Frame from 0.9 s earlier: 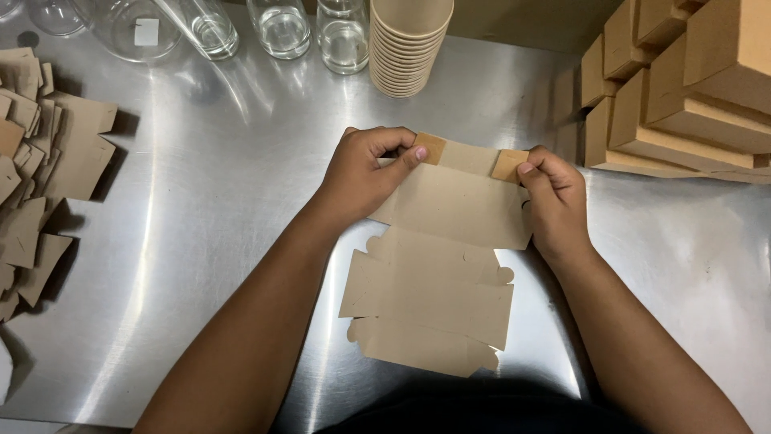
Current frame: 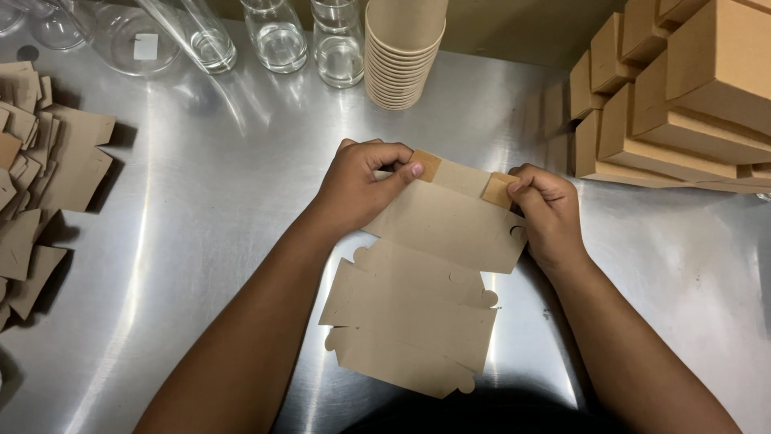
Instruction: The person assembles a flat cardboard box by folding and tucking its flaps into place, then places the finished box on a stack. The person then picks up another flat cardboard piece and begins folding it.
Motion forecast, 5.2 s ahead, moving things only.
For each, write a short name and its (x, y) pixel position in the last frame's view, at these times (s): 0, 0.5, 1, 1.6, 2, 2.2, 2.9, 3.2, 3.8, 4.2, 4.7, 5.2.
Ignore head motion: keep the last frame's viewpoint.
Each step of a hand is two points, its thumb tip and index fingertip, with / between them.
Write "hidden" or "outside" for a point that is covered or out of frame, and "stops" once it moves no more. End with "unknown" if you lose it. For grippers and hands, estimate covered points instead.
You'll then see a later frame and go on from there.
flat brown cardboard box blank: (424, 268) (423, 268) (428, 259) (432, 274) (439, 253) (439, 253) (434, 242) (429, 243) (390, 247) (389, 253) (391, 259) (384, 267)
left hand: (415, 165)/(417, 177) (414, 165)/(417, 178) (409, 156)/(411, 173) (424, 169)/(402, 188) (407, 159)/(407, 138) (409, 157)/(414, 147) (399, 149)/(400, 121) (406, 152)/(400, 126) (413, 170)/(403, 163) (415, 178)/(405, 173) (413, 181)/(408, 182) (407, 186)/(410, 176)
right hand: (513, 184)/(517, 208) (516, 178)/(517, 208) (511, 170)/(506, 195) (508, 171)/(509, 209) (505, 173)/(518, 165) (504, 172)/(514, 165) (508, 183)/(503, 175) (506, 185)/(494, 176) (475, 203)/(480, 222) (471, 213)/(481, 234) (471, 208)/(487, 231) (461, 225)/(483, 245)

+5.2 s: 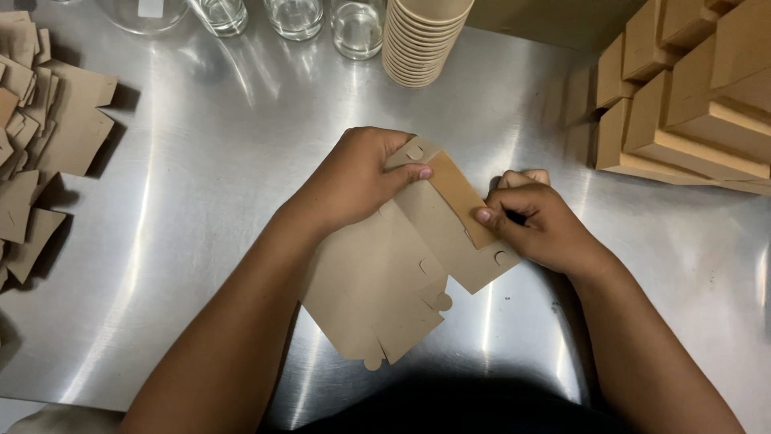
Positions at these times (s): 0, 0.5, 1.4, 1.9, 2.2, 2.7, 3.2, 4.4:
flat brown cardboard box blank: (393, 251) (394, 257) (397, 266) (399, 271) (396, 279) (397, 287) (398, 294) (386, 232)
left hand: (422, 167)/(425, 158) (430, 175)/(430, 161) (442, 199)/(443, 183) (449, 210)/(445, 200) (452, 211)/(445, 206) (453, 220)/(443, 218) (455, 230)/(446, 221) (418, 152)/(418, 160)

